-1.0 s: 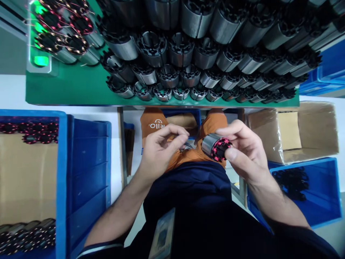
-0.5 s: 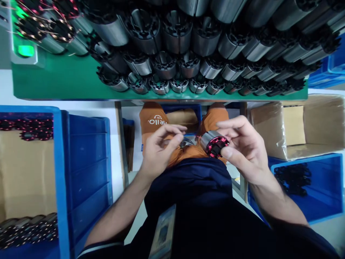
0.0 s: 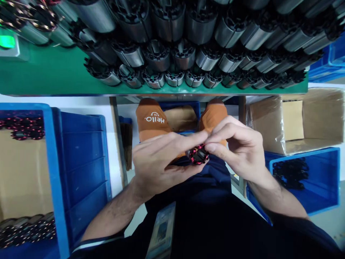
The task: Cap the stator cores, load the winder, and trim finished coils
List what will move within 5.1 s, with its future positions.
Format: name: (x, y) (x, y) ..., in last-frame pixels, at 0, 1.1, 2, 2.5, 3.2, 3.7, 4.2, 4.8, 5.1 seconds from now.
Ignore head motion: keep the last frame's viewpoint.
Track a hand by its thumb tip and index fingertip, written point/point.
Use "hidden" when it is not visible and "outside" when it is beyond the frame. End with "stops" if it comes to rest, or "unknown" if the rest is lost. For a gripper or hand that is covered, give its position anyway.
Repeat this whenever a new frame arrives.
stator with red windings: (198, 153) (205, 151) (209, 158) (214, 152) (205, 154) (203, 155) (207, 156) (173, 142) hidden
left hand: (210, 161)/(210, 134) (210, 147)/(213, 142) (219, 170)/(222, 158) (210, 156)/(222, 155) (206, 156)/(214, 148) (204, 157)/(210, 147) (205, 158)/(213, 147) (165, 141)/(183, 134) unknown
right hand: (201, 148)/(206, 144) (207, 147)/(209, 142) (221, 164)/(244, 143) (216, 168)/(232, 170) (223, 162)/(239, 158) (221, 169)/(240, 162) (224, 163)/(244, 169) unknown

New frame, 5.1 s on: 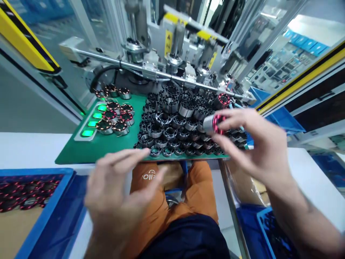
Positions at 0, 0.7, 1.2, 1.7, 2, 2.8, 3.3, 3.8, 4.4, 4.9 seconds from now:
stator with red windings: (215, 124) (209, 96) stops
stator with copper windings: (105, 127) (104, 127) (96, 127) (205, 183) (211, 182) (201, 198) (198, 202) (193, 201) (194, 202) (195, 204)
left hand: (158, 163)/(149, 151) (113, 136)/(108, 128) (102, 130)/(97, 131) (199, 197)/(200, 188) (189, 193)/(189, 196) (199, 196)/(198, 195) (207, 220)/(196, 188) (207, 197)/(200, 189) (210, 197)/(201, 189) (196, 192)/(201, 202)
right hand: (212, 137)/(212, 137) (207, 103)/(212, 101) (217, 161)/(220, 156) (205, 192)/(202, 171) (213, 188)/(209, 171) (199, 208)/(199, 179) (198, 213)/(196, 179) (212, 193)/(212, 184) (198, 199)/(195, 188) (205, 207)/(207, 205)

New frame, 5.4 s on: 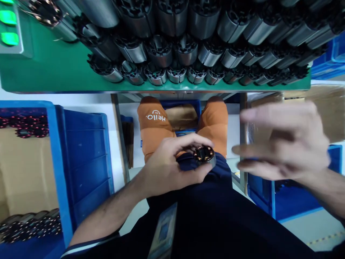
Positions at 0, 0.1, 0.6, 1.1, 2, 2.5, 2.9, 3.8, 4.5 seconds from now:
stator with copper windings: (55, 19) (55, 19) (55, 19) (55, 19) (55, 19) (55, 19) (55, 19) outside (225, 118)
left hand: (210, 162)/(216, 150) (207, 155)/(212, 144) (205, 155)/(210, 144) (205, 152)/(211, 141) (205, 154)/(210, 145) (176, 163)/(186, 162) (47, 27)/outside unknown
right hand: (229, 166)/(235, 147) (235, 157)/(231, 144) (226, 171)/(239, 156) (225, 165)/(239, 157) (222, 155)/(232, 157) (188, 164)/(174, 166) unknown

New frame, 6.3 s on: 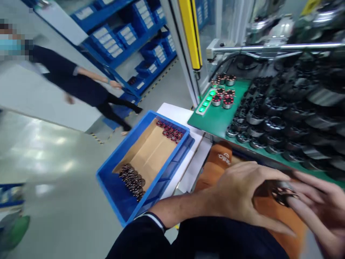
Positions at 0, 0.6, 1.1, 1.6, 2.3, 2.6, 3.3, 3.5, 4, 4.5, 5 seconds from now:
stator with copper windings: (284, 193) (274, 200) (274, 195) (272, 198) (273, 208) (279, 217) (279, 219) (280, 215) (286, 216) (284, 220) (286, 220)
left hand: (285, 230)/(279, 178) (281, 206)/(293, 193) (286, 195)/(287, 189) (310, 219)/(281, 195) (282, 199)/(282, 206) (284, 225)/(280, 202) (281, 227)/(295, 221) (283, 218)/(295, 220) (283, 221)/(303, 219) (284, 226)/(302, 223) (282, 225)/(305, 238)
right hand: (277, 194)/(288, 172) (318, 196)/(316, 203) (285, 199)/(287, 203) (296, 202)/(292, 194) (283, 213)/(290, 215) (291, 218)/(297, 227) (293, 238)/outside (319, 251)/(336, 254) (314, 245)/outside (305, 246)/outside (309, 248)/outside

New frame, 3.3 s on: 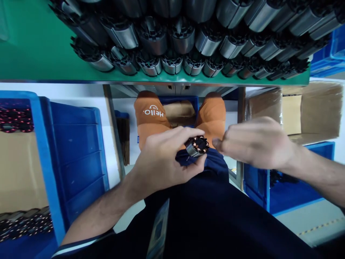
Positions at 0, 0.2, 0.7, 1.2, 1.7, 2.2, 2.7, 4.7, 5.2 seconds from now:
stator with copper windings: (197, 146) (197, 142) (202, 139) (201, 144) (201, 144) (198, 150) (152, 122) hidden hidden
stator with red windings: outside outside outside outside outside outside outside (213, 130) (208, 133)
left hand: (200, 151)/(207, 140) (200, 143)/(206, 139) (201, 145)/(212, 133) (202, 149)/(211, 138) (200, 150)/(213, 152) (200, 152)/(200, 143) unknown
right hand: (206, 158)/(227, 158) (222, 156)/(233, 146) (220, 152)/(242, 151) (214, 158)/(232, 158) (216, 159)/(229, 161) (219, 151)/(232, 150) (175, 143)/(158, 135) (217, 129)/(209, 112) (200, 140)/(200, 117)

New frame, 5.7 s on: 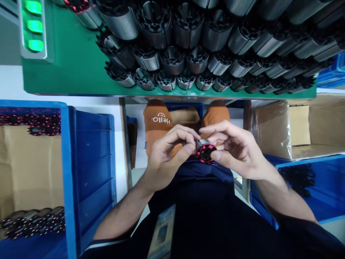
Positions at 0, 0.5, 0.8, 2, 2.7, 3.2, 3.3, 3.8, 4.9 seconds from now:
stator with red windings: (205, 151) (204, 155) (198, 152) (189, 141) (208, 157) (205, 157) stops
left hand: (199, 143)/(196, 150) (212, 164)/(208, 142) (211, 151)/(202, 140) (208, 144)/(208, 137) (214, 165)/(222, 151) (211, 164)/(216, 150) (210, 161)/(217, 152) (208, 157)/(216, 149) (208, 162)/(213, 150)
right hand: (205, 164)/(200, 134) (201, 160)/(198, 138) (234, 130)/(235, 129) (203, 149)/(208, 146) (229, 164)/(228, 151) (224, 171)/(240, 165) (231, 168)/(240, 154) (229, 171)/(247, 159) (225, 157)/(245, 167)

